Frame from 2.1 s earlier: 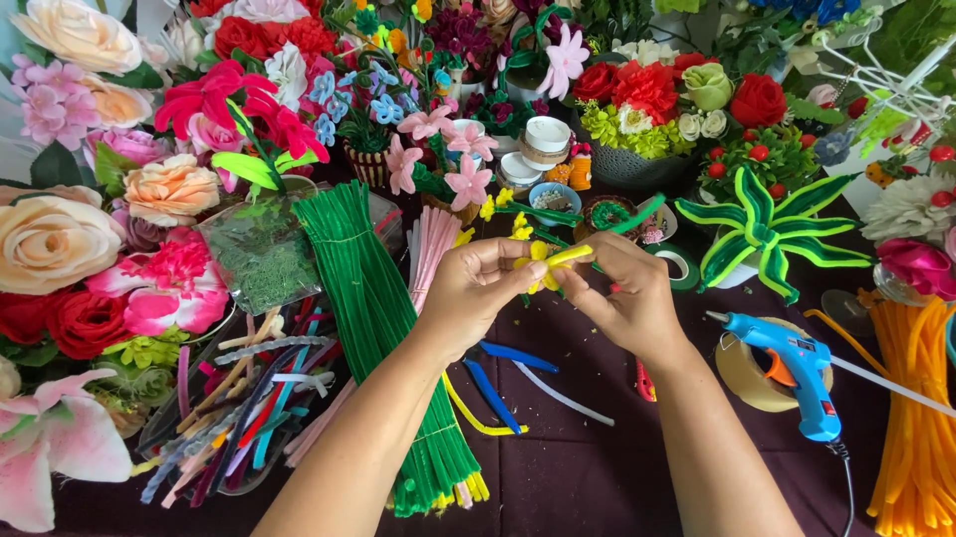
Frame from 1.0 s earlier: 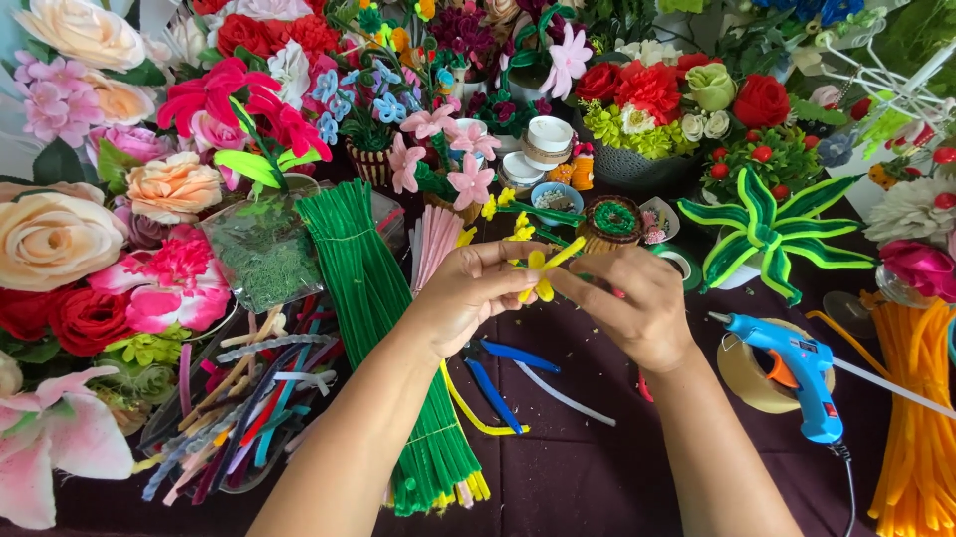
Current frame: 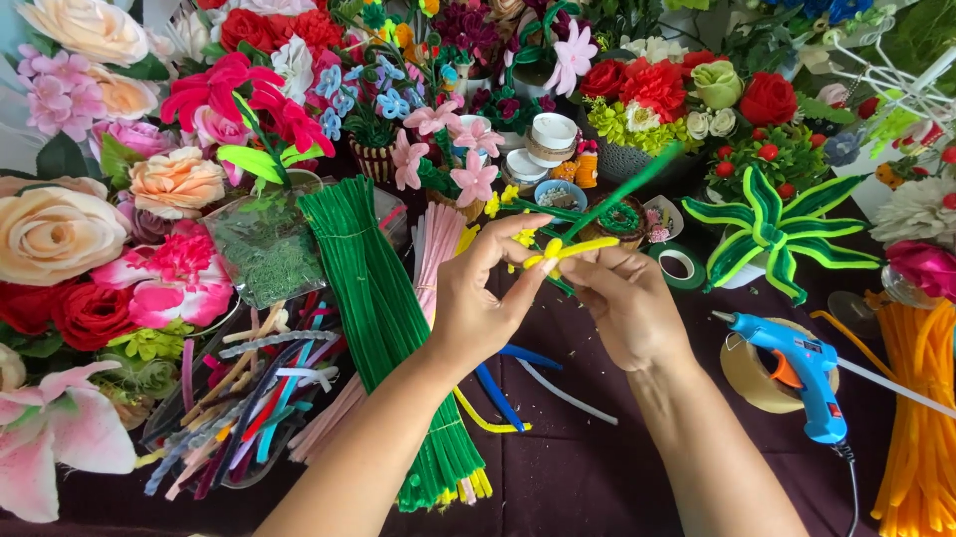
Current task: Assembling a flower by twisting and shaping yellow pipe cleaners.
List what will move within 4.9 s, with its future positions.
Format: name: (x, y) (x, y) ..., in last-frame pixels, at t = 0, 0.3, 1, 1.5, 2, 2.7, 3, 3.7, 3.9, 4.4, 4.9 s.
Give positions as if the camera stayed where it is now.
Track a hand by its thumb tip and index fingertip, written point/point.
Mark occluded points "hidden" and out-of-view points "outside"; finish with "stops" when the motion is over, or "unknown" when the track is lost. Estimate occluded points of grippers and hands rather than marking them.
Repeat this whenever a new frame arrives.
yellow pipe cleaner flower with green stem: (559, 251) (552, 247) (539, 234) (545, 239) (542, 239) (534, 233) (536, 234) (544, 249) (547, 243) (546, 252) (539, 255)
left hand: (543, 263)/(544, 215) (546, 260)/(545, 219) (533, 245)/(526, 202) (544, 255)/(540, 217) (544, 258)/(535, 235) (545, 247)/(543, 224) (539, 246)/(538, 228) (552, 260)/(548, 238) (548, 253)/(546, 232) (546, 261)/(546, 247) (537, 257)/(544, 241)
right hand: (557, 264)/(563, 274) (555, 246)/(551, 267) (558, 250)/(548, 262) (561, 240)/(555, 259) (563, 251)/(559, 256) (549, 252)/(548, 263) (537, 258)/(531, 273) (552, 242)/(549, 247) (563, 239)/(560, 246) (561, 247)/(552, 228) (581, 254)/(567, 225)

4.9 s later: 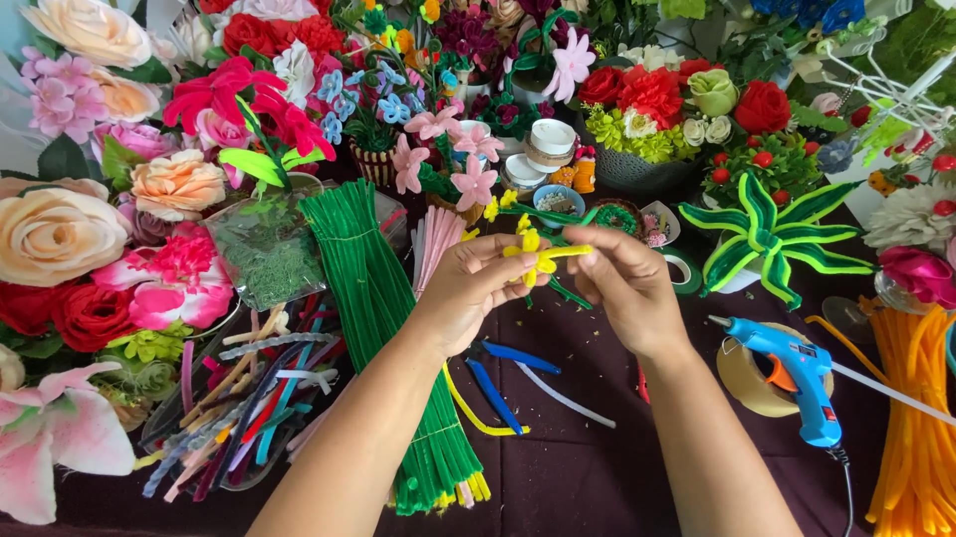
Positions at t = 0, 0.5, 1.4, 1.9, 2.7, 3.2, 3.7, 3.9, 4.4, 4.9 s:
left hand: (538, 259)/(544, 244) (545, 274)/(550, 259) (543, 257)/(559, 248) (552, 269)/(560, 260) (545, 265)/(548, 263) (548, 259)/(552, 258) stops
right hand: (582, 257)/(568, 229) (569, 280)/(554, 272) (557, 281)/(559, 275) (554, 280)/(559, 271) (553, 257)/(552, 255) (551, 267)/(552, 259) (549, 270)/(555, 263) (549, 271)/(552, 263) (551, 260)/(553, 253) (559, 259)/(556, 261)

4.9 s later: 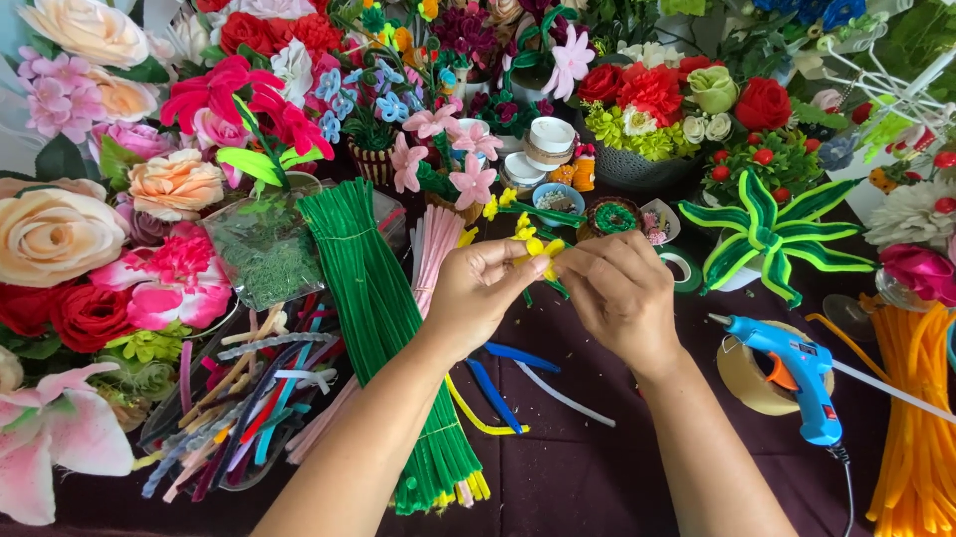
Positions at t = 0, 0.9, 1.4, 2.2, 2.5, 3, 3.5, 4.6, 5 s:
left hand: (549, 262)/(554, 257) (536, 254)/(538, 255) (542, 272)/(540, 272) (558, 262)/(556, 257) (553, 260)/(557, 254) (542, 253)/(543, 244) (534, 250)/(534, 244) (550, 268)/(555, 251) (538, 256)/(538, 243)
right hand: (558, 257)/(554, 260) (574, 255)/(572, 234) (570, 271)/(551, 269) (559, 255)/(562, 263) (559, 256)/(560, 271) (561, 251)/(559, 253) (555, 252)/(559, 259) (563, 248)/(558, 253) (591, 237)/(587, 207)

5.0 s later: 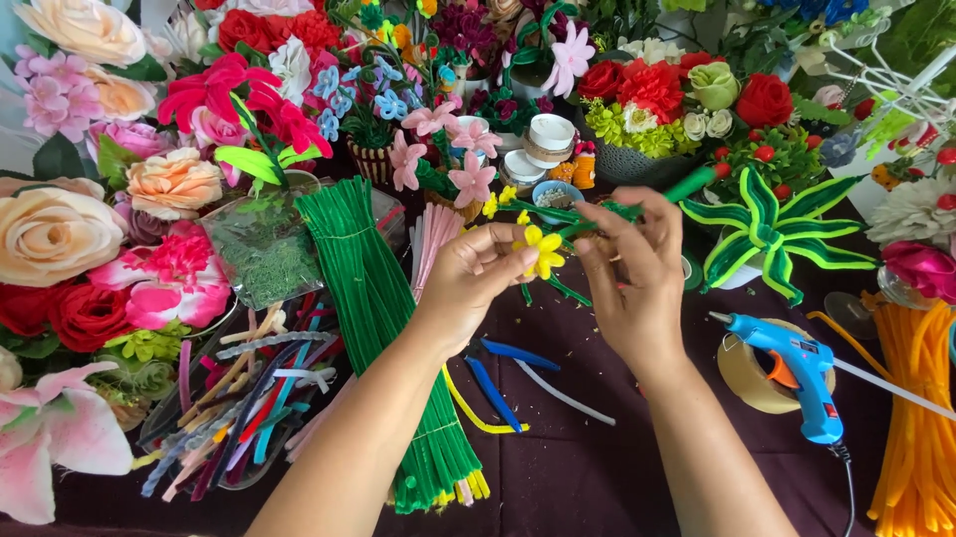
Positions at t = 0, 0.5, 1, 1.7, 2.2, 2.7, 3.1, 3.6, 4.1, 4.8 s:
yellow pipe cleaner flower with green stem: (545, 249) (547, 269) (542, 255) (535, 248) (511, 219) (519, 229) (533, 247) (535, 245) (537, 243) (542, 260)
left hand: (538, 255)/(538, 242) (542, 272)/(549, 260) (533, 258)/(545, 247) (538, 250)/(541, 238) (509, 225)/(512, 212) (509, 232)/(512, 226) (537, 251)/(536, 246) (545, 263)/(540, 251) (544, 256)/(541, 243) (545, 269)/(544, 260)
right hand: (591, 235)/(587, 206) (561, 245)/(547, 236) (555, 249)/(549, 238) (546, 257)/(534, 262) (533, 260)/(520, 271) (557, 241)/(543, 236) (550, 247)/(540, 253) (554, 248)/(549, 253) (561, 247)/(557, 255) (563, 246)/(559, 248)

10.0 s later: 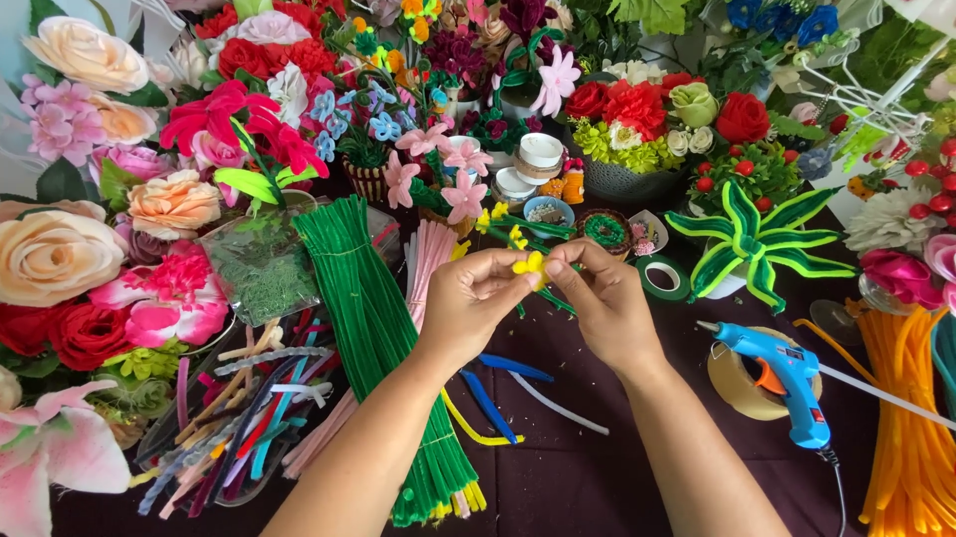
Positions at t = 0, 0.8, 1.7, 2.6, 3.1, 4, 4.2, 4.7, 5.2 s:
right hand: (551, 260)/(543, 268) (548, 267)/(546, 273) (545, 273)/(545, 286) (546, 272)/(540, 284) (547, 268)/(546, 256) (551, 265)/(544, 275) (551, 268)/(547, 278) (553, 265)/(536, 237) (543, 269)/(532, 269)

